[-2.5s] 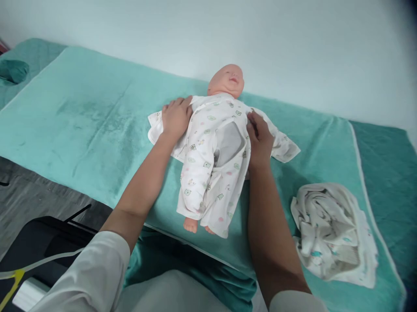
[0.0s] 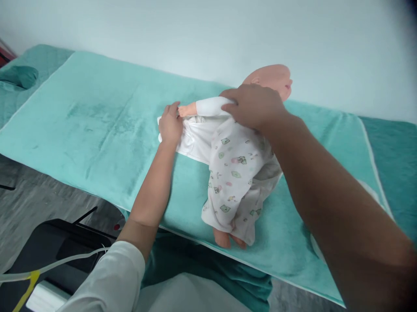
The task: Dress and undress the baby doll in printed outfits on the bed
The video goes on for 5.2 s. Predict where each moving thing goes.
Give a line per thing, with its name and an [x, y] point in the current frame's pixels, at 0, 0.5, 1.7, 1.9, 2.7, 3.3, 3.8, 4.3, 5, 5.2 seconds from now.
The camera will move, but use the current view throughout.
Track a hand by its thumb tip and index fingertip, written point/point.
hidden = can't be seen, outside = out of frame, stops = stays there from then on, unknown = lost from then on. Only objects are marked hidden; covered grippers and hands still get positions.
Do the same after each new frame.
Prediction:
baby doll: [251, 140] [234, 140] [222, 122] [217, 112] [221, 129] stops
white baby top with green and pink print: [194, 139] [193, 140] [275, 149] [274, 147] [266, 152] [280, 161] stops
white baby pants with green and pink print: [238, 178] [238, 178] [238, 178] [238, 178] [238, 178] [238, 178] [238, 178] [238, 178] [222, 169] [222, 173]
flat black device: [91, 236] [91, 236] [91, 236] [91, 236] [91, 236] [70, 250] [71, 253] [73, 256] stops
left hand: [178, 115]/[182, 104] [182, 118]/[186, 105] [262, 124]/[258, 123] [262, 99]/[257, 94] [169, 173]/[173, 163] [78, 244]/[60, 250] unknown
right hand: [224, 106]/[222, 102] [209, 111]/[205, 104] [282, 129]/[277, 122] [292, 130]/[288, 124] [275, 132]/[281, 119] [263, 146]/[268, 135] [265, 150]/[274, 138] [269, 150]/[272, 138] [235, 119]/[237, 111] [234, 121]/[239, 122]

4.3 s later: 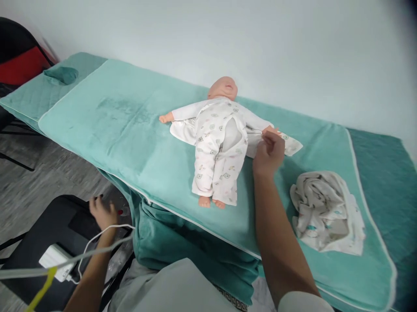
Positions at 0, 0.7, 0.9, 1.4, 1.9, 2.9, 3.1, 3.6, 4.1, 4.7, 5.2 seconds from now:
white baby pants with green and pink print: [218, 156] [220, 158] [220, 160] [220, 168] [216, 171] [213, 172] [212, 173] [211, 174] [211, 169] [211, 170] [208, 197]
left hand: [113, 201]/[103, 194] [217, 113]/[210, 108] [218, 116]/[208, 117] [212, 127]/[197, 136] [204, 151]/[198, 143] [200, 157]/[192, 157] [197, 158]/[193, 154] [203, 202]/[205, 163] [204, 192]/[202, 154] [200, 194]/[204, 158] [202, 201]/[205, 177]
right hand: [260, 143]/[264, 134] [234, 116]/[236, 111] [232, 117]/[237, 120] [238, 128]/[251, 143] [228, 165]/[241, 145] [223, 160]/[231, 164] [224, 164]/[230, 163] [203, 201]/[226, 163] [209, 185]/[221, 162] [210, 189]/[222, 170] [211, 198]/[216, 191]

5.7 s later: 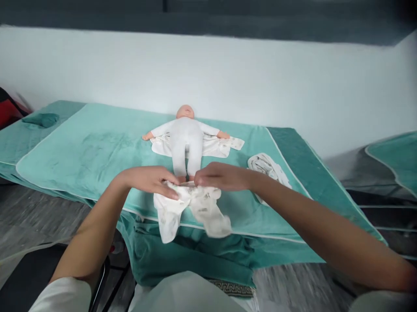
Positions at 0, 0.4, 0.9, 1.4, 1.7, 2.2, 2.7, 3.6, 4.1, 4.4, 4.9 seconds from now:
baby doll: [186, 133] [186, 133] [186, 133] [186, 133] [186, 133] [187, 137] [156, 122] [137, 126] stops
white baby top with green and pink print: [214, 146] [214, 146] [214, 146] [214, 146] [214, 146] [214, 146] [214, 146] [188, 148] [194, 159] [176, 170] [117, 210]
white baby pants with green and pink print: [190, 201] [187, 189] [187, 175] [164, 143] [154, 153] [154, 150] [154, 150] [161, 161] [172, 169] [159, 175] [116, 214]
left hand: [180, 197]/[171, 197] [185, 178]/[175, 169] [176, 141]/[157, 147] [172, 162]/[163, 150] [158, 160]/[154, 156] [183, 147]/[180, 145] [152, 127]/[153, 129] [163, 161]/[167, 158] [177, 155]/[173, 148] [185, 182]/[174, 162] [118, 220]/[113, 216]
right hand: [194, 186]/[205, 191] [192, 174]/[206, 168] [200, 144]/[213, 149] [173, 129]/[164, 131] [173, 142]/[178, 128] [193, 120]/[200, 117] [159, 110]/[167, 109] [193, 147]/[197, 146] [201, 167]/[203, 161] unknown

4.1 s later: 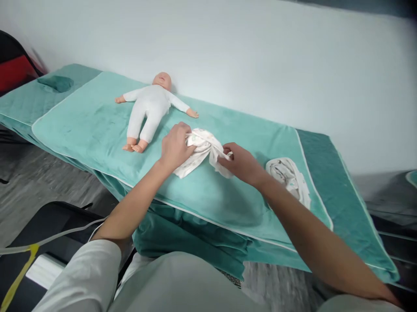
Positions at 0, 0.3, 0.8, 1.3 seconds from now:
white baby top with green and pink print: [214, 151] [191, 160] [123, 187] hidden
white baby pants with green and pink print: [189, 158] [175, 162] [122, 190] hidden
left hand: [192, 143]/[190, 135] [197, 173]/[188, 149] [123, 196]/[118, 191] unknown

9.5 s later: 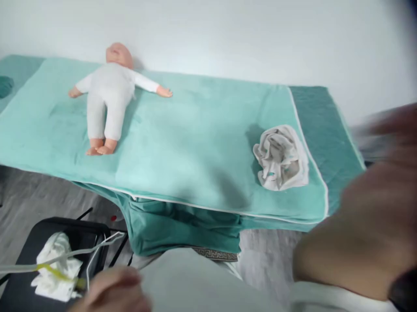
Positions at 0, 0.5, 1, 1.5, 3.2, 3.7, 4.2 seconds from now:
white baby top with teal print: [283, 159] [283, 147] [219, 157] [196, 161] [163, 141] hidden hidden
white baby pants with teal print: hidden hidden hidden hidden [228, 152] [275, 164] [286, 181]

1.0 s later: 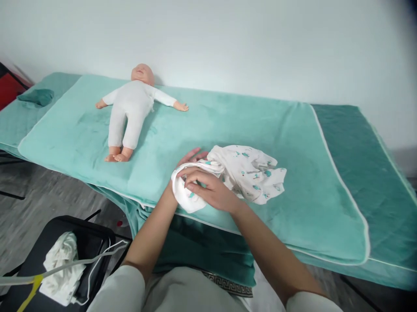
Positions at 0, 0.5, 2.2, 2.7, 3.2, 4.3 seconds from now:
white baby top with teal print: [231, 173] [207, 174] [174, 151] hidden hidden [218, 130]
white baby pants with teal print: hidden hidden [243, 170] [296, 187] [317, 216] [317, 216]
left hand: [196, 158]/[201, 152] [199, 163]/[194, 152] [187, 155]/[185, 149] unknown
right hand: [188, 183]/[187, 186] [249, 160]/[246, 156] [229, 178]/[235, 169] [290, 183]/[294, 173] [233, 190]/[233, 165] [268, 106]/[247, 103]

